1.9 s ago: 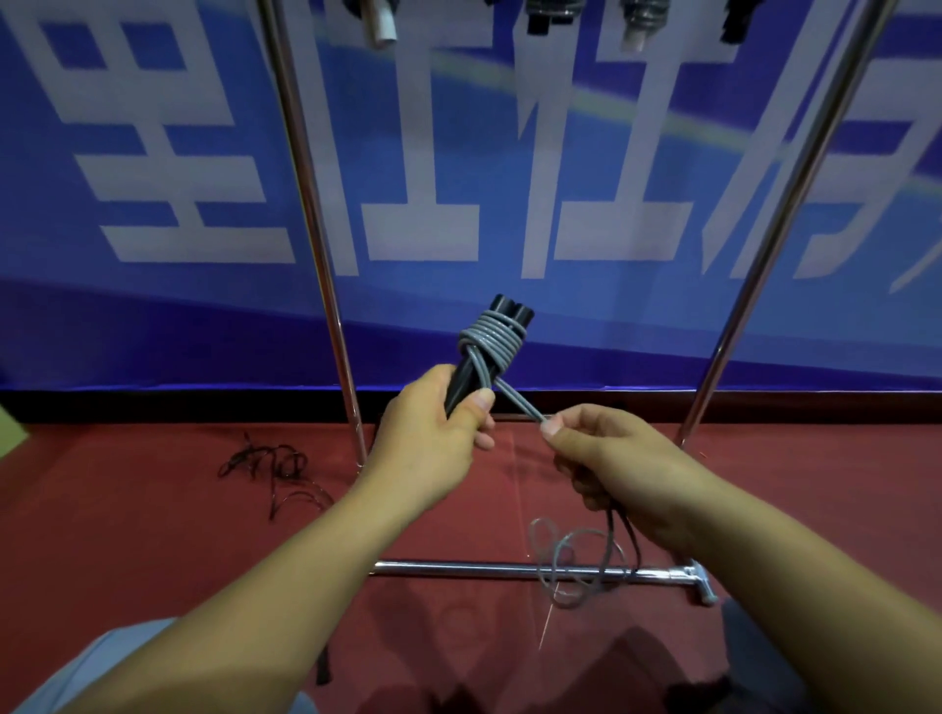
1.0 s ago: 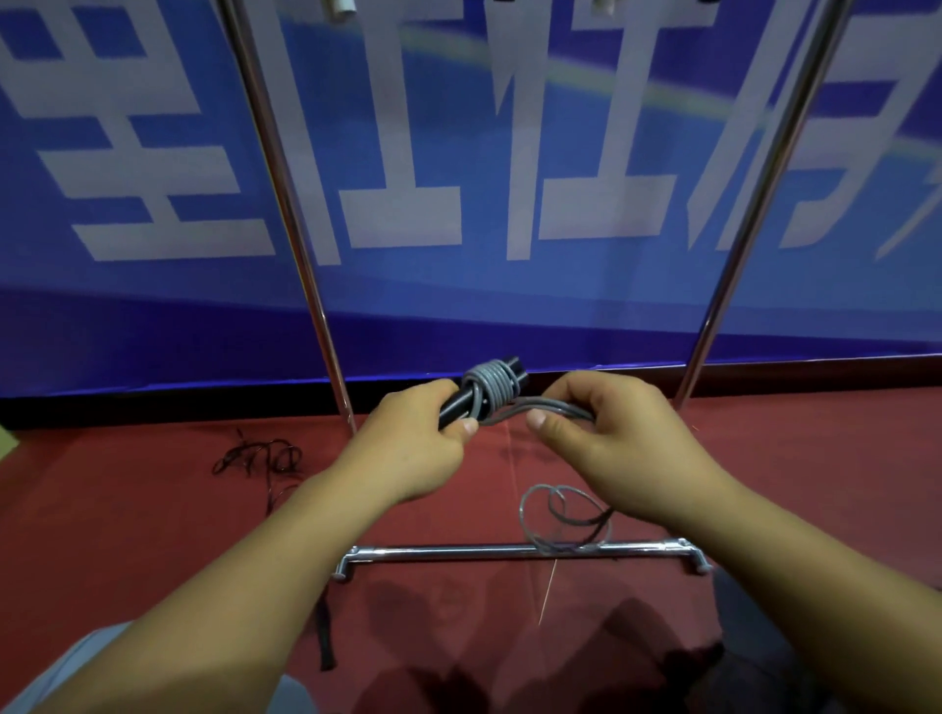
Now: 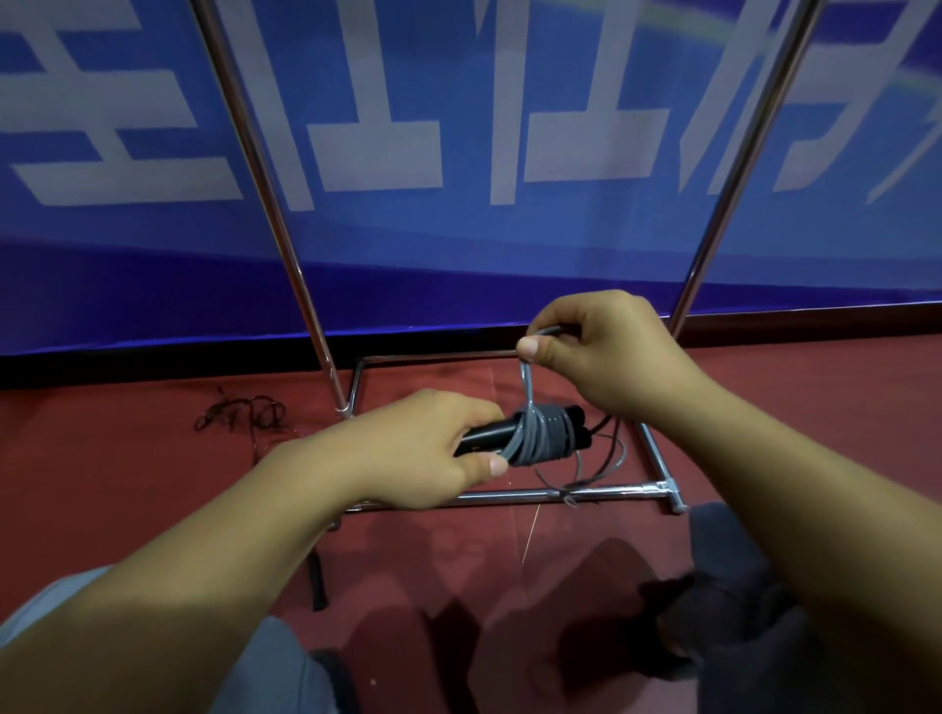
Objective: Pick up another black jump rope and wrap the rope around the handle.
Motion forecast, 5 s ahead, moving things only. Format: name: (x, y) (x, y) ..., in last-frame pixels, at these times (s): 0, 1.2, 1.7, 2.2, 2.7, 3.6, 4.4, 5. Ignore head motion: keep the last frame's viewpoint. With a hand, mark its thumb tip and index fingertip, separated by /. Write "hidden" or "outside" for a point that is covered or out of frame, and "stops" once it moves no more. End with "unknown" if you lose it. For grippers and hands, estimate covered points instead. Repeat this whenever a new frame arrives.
gray jump rope with black handles: (533, 436) (435, 273) (428, 277) (446, 313) (499, 405) (531, 353) (446, 288) (465, 312)
left hand: (507, 461)/(476, 460) (429, 306)/(430, 334) (422, 306)/(420, 327) (436, 337)/(424, 344) (483, 428)/(463, 426) (500, 387)/(508, 390) (442, 319)/(443, 337) (454, 340)/(439, 330)
right hand: (517, 339)/(528, 342) (492, 356)/(502, 375) (497, 365)/(509, 387) (491, 373)/(511, 383) (531, 343)/(553, 350) (538, 382)/(540, 373) (485, 382)/(476, 395) (501, 385)/(517, 409)

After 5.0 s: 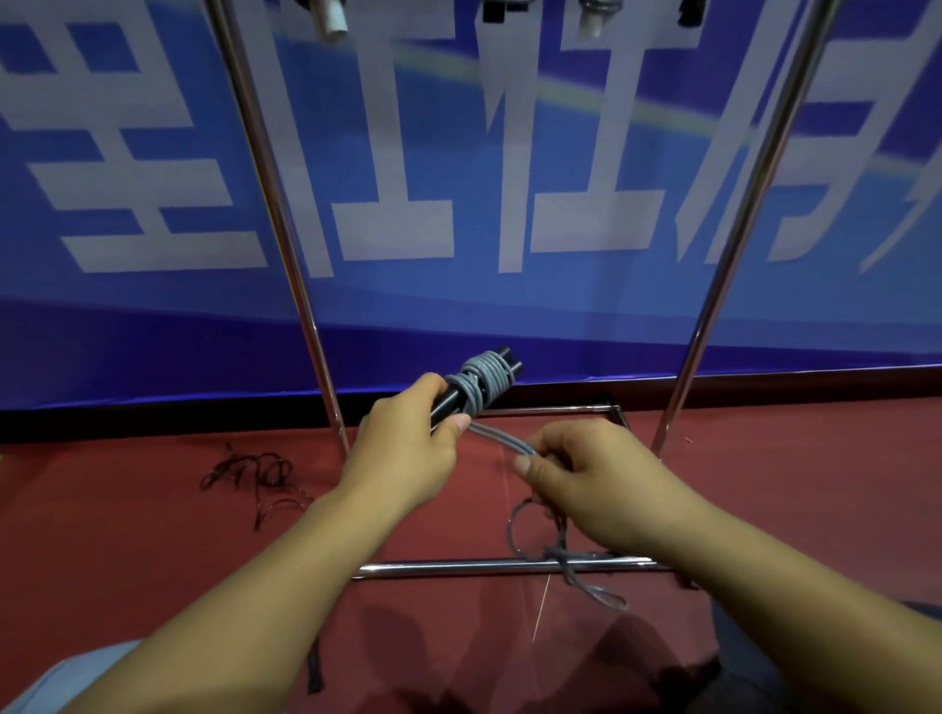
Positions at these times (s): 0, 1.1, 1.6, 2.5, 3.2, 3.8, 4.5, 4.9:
gray jump rope with black handles: (477, 384) (529, 529) (557, 486) (492, 401) (526, 447) (508, 391) (478, 364) (447, 349)
left hand: (465, 410)/(451, 399) (502, 541)/(503, 532) (519, 497)/(523, 490) (477, 416)/(458, 420) (507, 455)/(493, 449) (492, 405)/(474, 404) (457, 380)/(452, 386) (434, 364)/(432, 374)
right hand: (512, 457)/(528, 482) (533, 431)/(559, 460) (519, 413)/(543, 415) (541, 464)/(533, 471) (557, 407)/(583, 446) (536, 465)/(537, 505) (518, 480)/(520, 493) (573, 403)/(560, 412)

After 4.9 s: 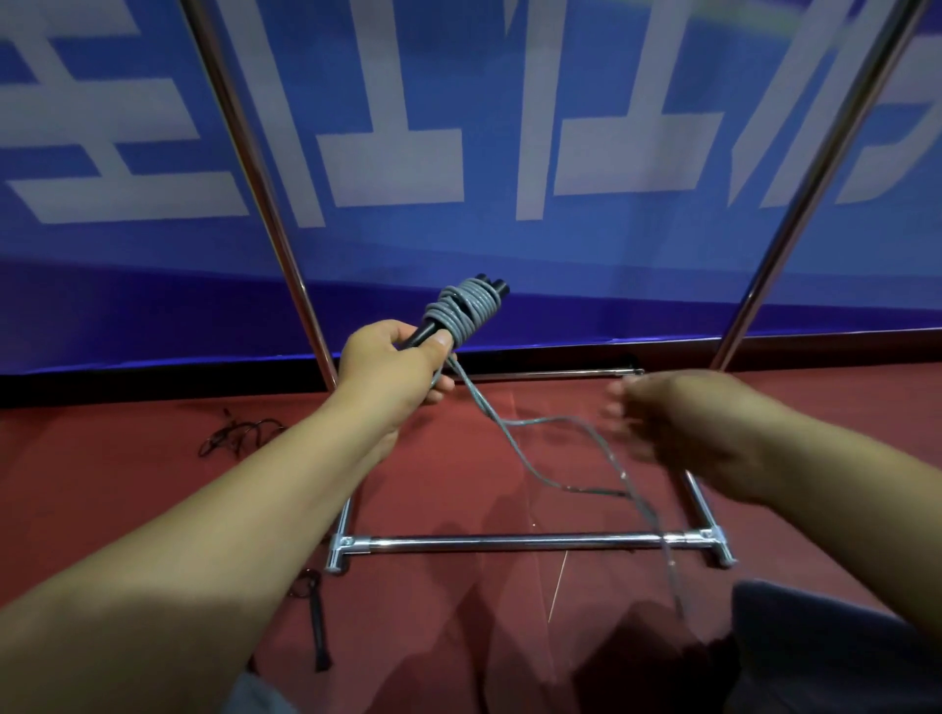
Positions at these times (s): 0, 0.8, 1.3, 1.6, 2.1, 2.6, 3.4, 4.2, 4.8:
gray jump rope with black handles: (458, 315) (535, 323) (494, 351) (508, 379) (566, 467) (601, 484) (558, 344) (503, 316) (494, 340)
left hand: (442, 333)/(439, 345) (505, 343)/(493, 348) (468, 365)/(453, 362) (486, 390)/(466, 383) (526, 461)/(524, 460) (552, 470)/(555, 476) (513, 368)/(518, 389) (470, 335)/(474, 352) (463, 346)/(444, 352)
right hand: (614, 383)/(598, 394) (539, 400)/(519, 412) (549, 447)/(531, 458) (543, 421)/(541, 445) (577, 386)/(595, 413) (566, 405)/(580, 411) (542, 417)/(555, 443) (525, 401)/(540, 424) (526, 459)/(517, 477)

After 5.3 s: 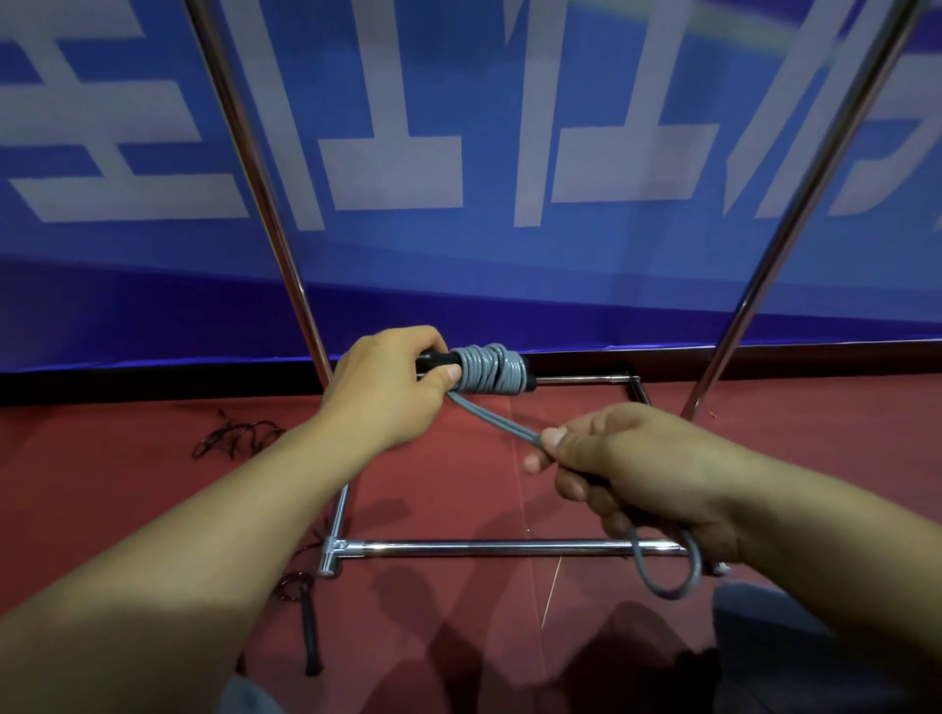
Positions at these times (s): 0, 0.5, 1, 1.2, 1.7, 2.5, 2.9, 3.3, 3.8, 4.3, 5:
gray jump rope with black handles: (483, 369) (496, 444) (544, 473) (566, 481) (606, 488) (545, 335) (528, 345) (521, 360) (518, 395) (498, 422) (550, 481)
left hand: (454, 361)/(445, 365) (484, 426)/(469, 422) (524, 436)/(510, 448) (542, 435)/(519, 452) (564, 433)/(547, 459) (481, 331)/(492, 349) (483, 326)/(482, 357) (490, 337)/(474, 362) (499, 373)/(481, 379) (488, 391)/(467, 392) (517, 421)/(504, 436)
right hand: (537, 434)/(527, 475) (546, 393)/(566, 446) (583, 372)/(595, 402) (586, 362)/(603, 402) (560, 383)/(577, 412) (503, 427)/(504, 456) (504, 421)/(494, 436) (485, 418)/(494, 446) (522, 432)/(508, 473) (514, 481)/(539, 498) (568, 407)/(557, 405)

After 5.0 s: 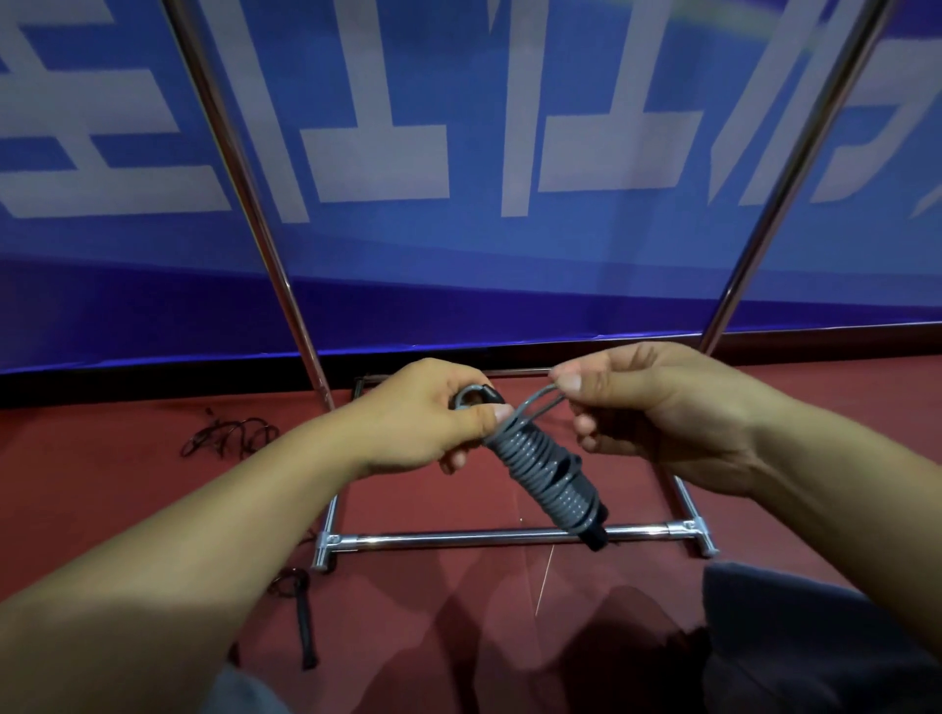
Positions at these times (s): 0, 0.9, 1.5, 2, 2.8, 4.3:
gray jump rope with black handles: (540, 467) (592, 470) (578, 389) (516, 373) (499, 410) (511, 441)
left hand: (507, 408)/(494, 423) (555, 398)/(546, 419) (543, 321)/(571, 365) (497, 312)/(535, 366) (545, 315)/(547, 383) (571, 367)/(568, 416)
right hand: (556, 392)/(546, 391) (547, 416)/(553, 433) (588, 309)/(573, 352) (535, 356)/(525, 373) (580, 310)/(572, 329) (578, 331)/(567, 355)

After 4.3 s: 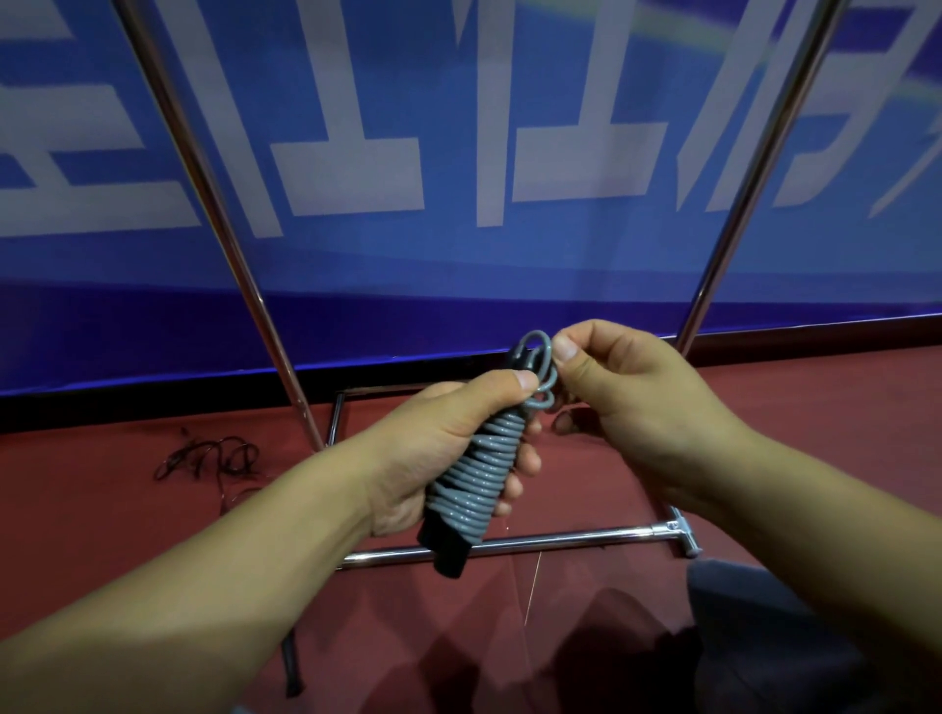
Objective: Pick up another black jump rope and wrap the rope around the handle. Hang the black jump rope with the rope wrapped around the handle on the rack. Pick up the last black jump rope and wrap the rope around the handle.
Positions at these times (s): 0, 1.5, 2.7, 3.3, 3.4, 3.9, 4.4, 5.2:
gray jump rope with black handles: (484, 456) (536, 379) outside outside stops
black jump rope: (219, 464) (219, 464) (219, 464) (219, 464) (219, 464) (219, 464) (231, 539) (363, 491)
left hand: (542, 379)/(542, 427) (579, 277)/(545, 364) outside (623, 36)/(605, 99) (516, 197)/(506, 251) (234, 563)/(238, 602) (240, 655)/(224, 664) (368, 484)/(365, 493)
right hand: (549, 342)/(539, 366) (616, 269)/(615, 278) outside (680, 24)/(665, 69) (561, 158)/(555, 193) (318, 510)/(330, 533) (285, 615)/(279, 648) (387, 405)/(357, 453)

